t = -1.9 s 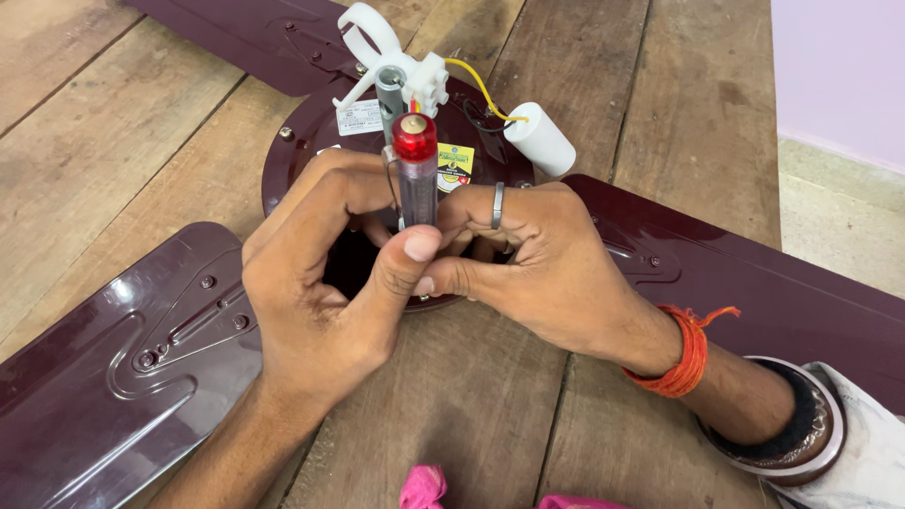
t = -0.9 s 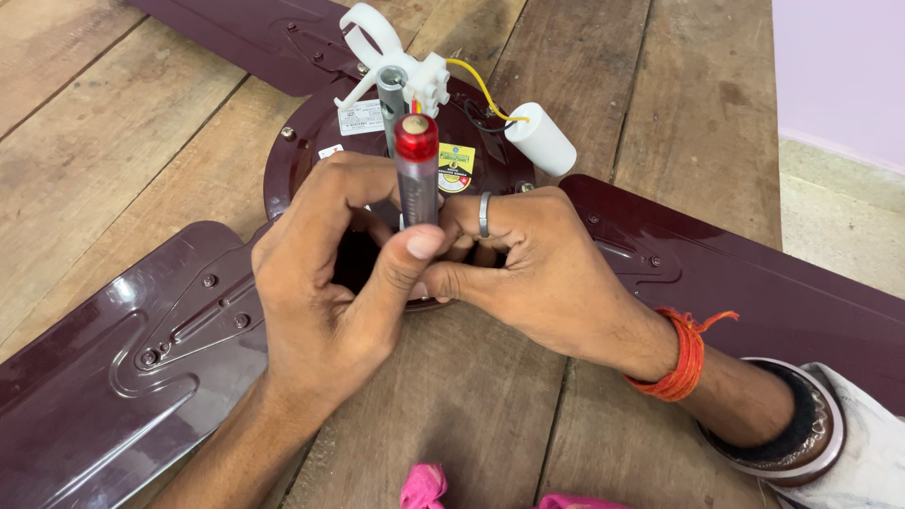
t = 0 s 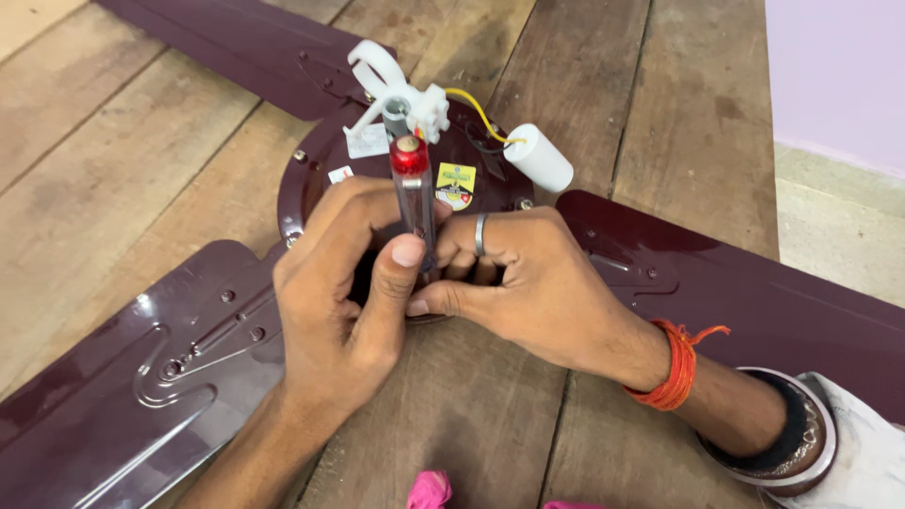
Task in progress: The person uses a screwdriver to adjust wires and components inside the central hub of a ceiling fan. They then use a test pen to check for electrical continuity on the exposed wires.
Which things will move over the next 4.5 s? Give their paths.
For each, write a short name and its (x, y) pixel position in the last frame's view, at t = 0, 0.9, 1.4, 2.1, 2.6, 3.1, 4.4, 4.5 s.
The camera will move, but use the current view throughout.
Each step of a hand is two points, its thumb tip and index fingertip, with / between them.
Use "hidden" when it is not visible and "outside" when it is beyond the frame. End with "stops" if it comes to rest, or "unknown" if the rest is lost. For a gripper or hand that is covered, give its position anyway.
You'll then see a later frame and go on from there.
left hand: (414, 241)/(422, 217) (420, 229)/(416, 199) (427, 236)/(418, 217) (429, 237)/(420, 216) (418, 233)/(433, 227) (431, 233)/(425, 215) (431, 235)/(437, 215) (427, 233)/(437, 214)
right hand: (420, 303)/(440, 292) (425, 288)/(434, 286) (424, 292)/(420, 280) (421, 294)/(423, 285) (421, 294)/(427, 289) (425, 293)/(431, 288) (431, 286)/(440, 285) (430, 287)/(441, 287)

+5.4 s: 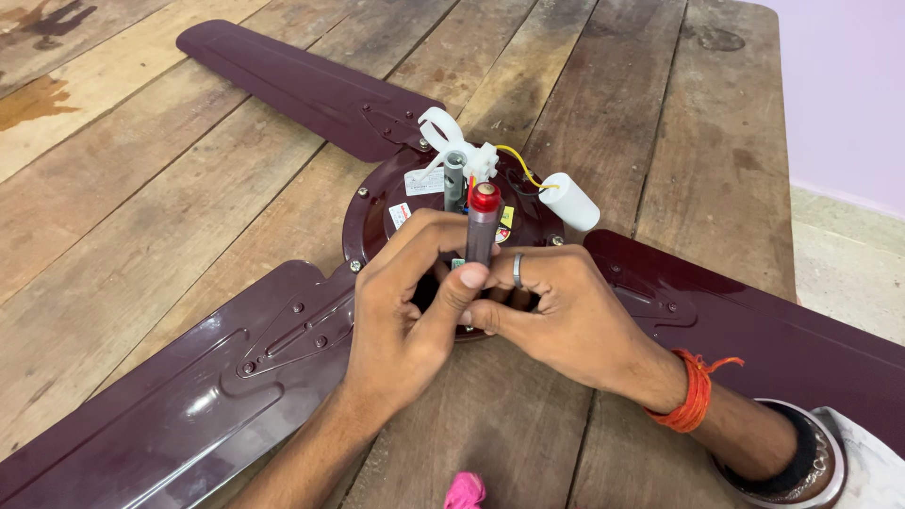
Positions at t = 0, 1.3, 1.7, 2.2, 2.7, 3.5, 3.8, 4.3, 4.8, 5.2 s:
clear tester screwdriver with red cap: (479, 246) (472, 243) (466, 246) (462, 240) (464, 246) (471, 245) (462, 246) (470, 242) stops

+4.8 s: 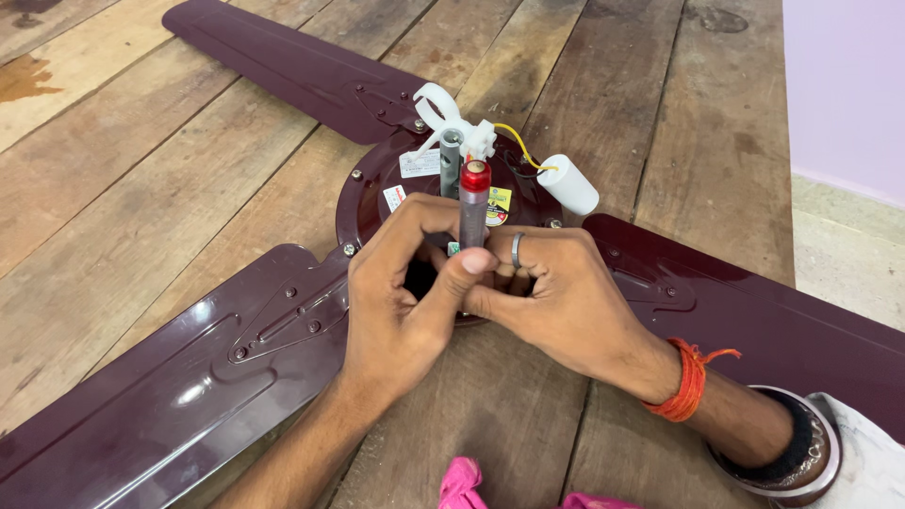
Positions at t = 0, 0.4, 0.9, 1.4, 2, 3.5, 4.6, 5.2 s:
right hand: (464, 292)/(476, 283) (463, 295)/(477, 286) (467, 287)/(466, 272) (468, 290)/(467, 274) (462, 290)/(464, 276) (460, 291)/(473, 282) (461, 289)/(460, 270) (462, 289)/(470, 274)

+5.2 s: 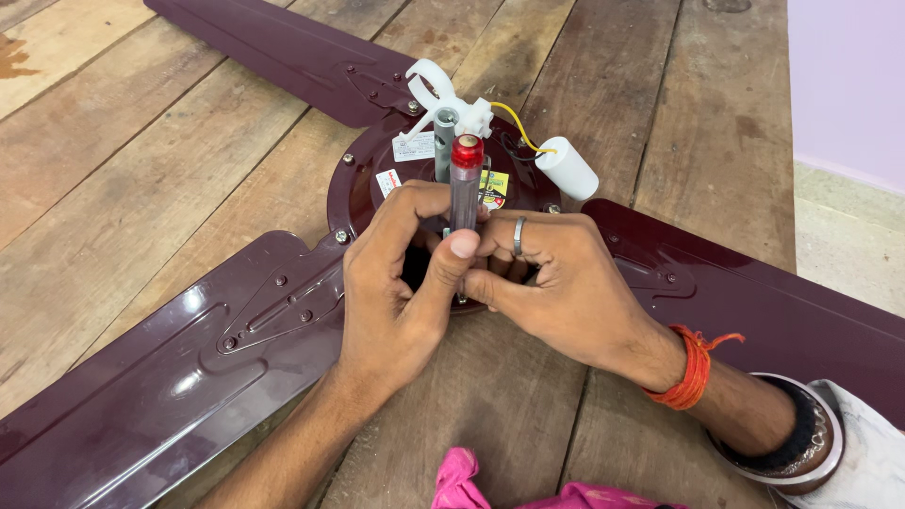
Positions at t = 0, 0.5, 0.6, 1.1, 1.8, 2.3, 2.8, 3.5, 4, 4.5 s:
right hand: (459, 279)/(467, 264) (461, 275)/(452, 253) (464, 279)/(455, 255) (461, 272)/(463, 259) (463, 277)/(459, 265) (460, 278)/(470, 270) (463, 279)/(470, 270) (465, 277)/(480, 277) stops

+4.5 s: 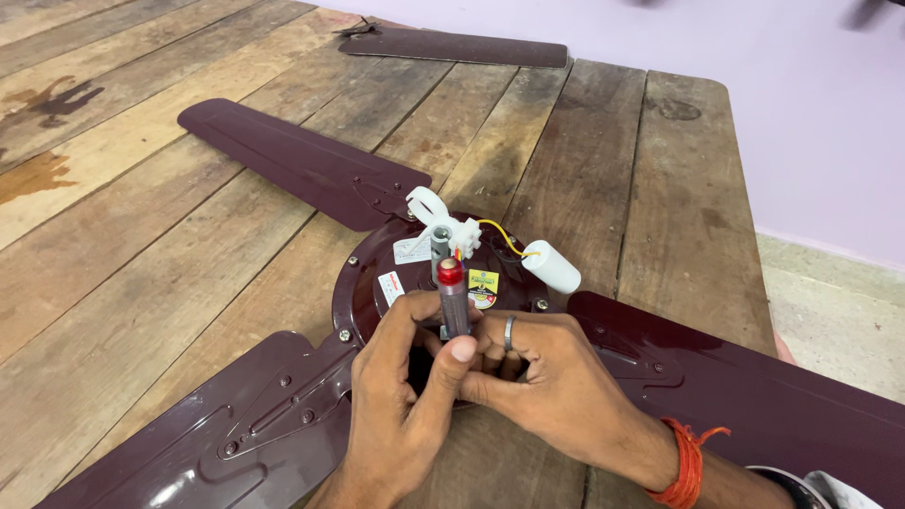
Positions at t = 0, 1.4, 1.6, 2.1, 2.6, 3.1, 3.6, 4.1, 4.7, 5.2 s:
clear tester screwdriver with red cap: (455, 315) (463, 328) (469, 325) (476, 322) (475, 310) (470, 313) (463, 311) (460, 314) (469, 313) (461, 315)
left hand: (470, 338)/(461, 309) (485, 348)/(460, 316) (480, 344)/(470, 316) (486, 344)/(467, 313) (474, 335)/(463, 314) (477, 337)/(465, 316) (480, 339)/(468, 311) (485, 342)/(464, 311) (476, 341)/(464, 311) (471, 338)/(469, 313)
right hand: (451, 380)/(472, 377) (455, 378)/(459, 373) (451, 377)/(459, 372) (457, 374)/(458, 356) (458, 375)/(462, 363) (457, 371)/(461, 365) (459, 370)/(460, 355) (460, 371)/(464, 361) (455, 374)/(464, 364) (455, 376)/(465, 369)

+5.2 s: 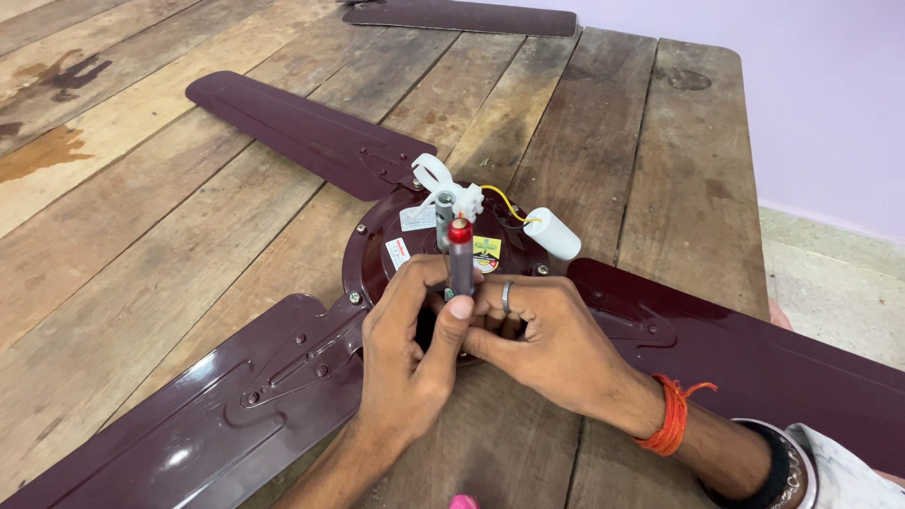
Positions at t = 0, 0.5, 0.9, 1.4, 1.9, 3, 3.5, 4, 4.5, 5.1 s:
left hand: (469, 295)/(468, 272) (477, 300)/(468, 274) (470, 296)/(467, 269) (461, 294)/(466, 262) (471, 299)/(459, 262) (463, 300)/(461, 280) (465, 295)/(460, 270) (471, 296)/(466, 279) (479, 300)/(455, 291) (464, 291)/(463, 278)
right hand: (455, 334)/(465, 328) (456, 331)/(458, 318) (456, 334)/(455, 319) (456, 340)/(463, 330) (458, 338)/(462, 325) (454, 336)/(465, 329) (454, 335)/(446, 315) (455, 337)/(449, 319) (456, 333)/(452, 311) (459, 332)/(458, 323)

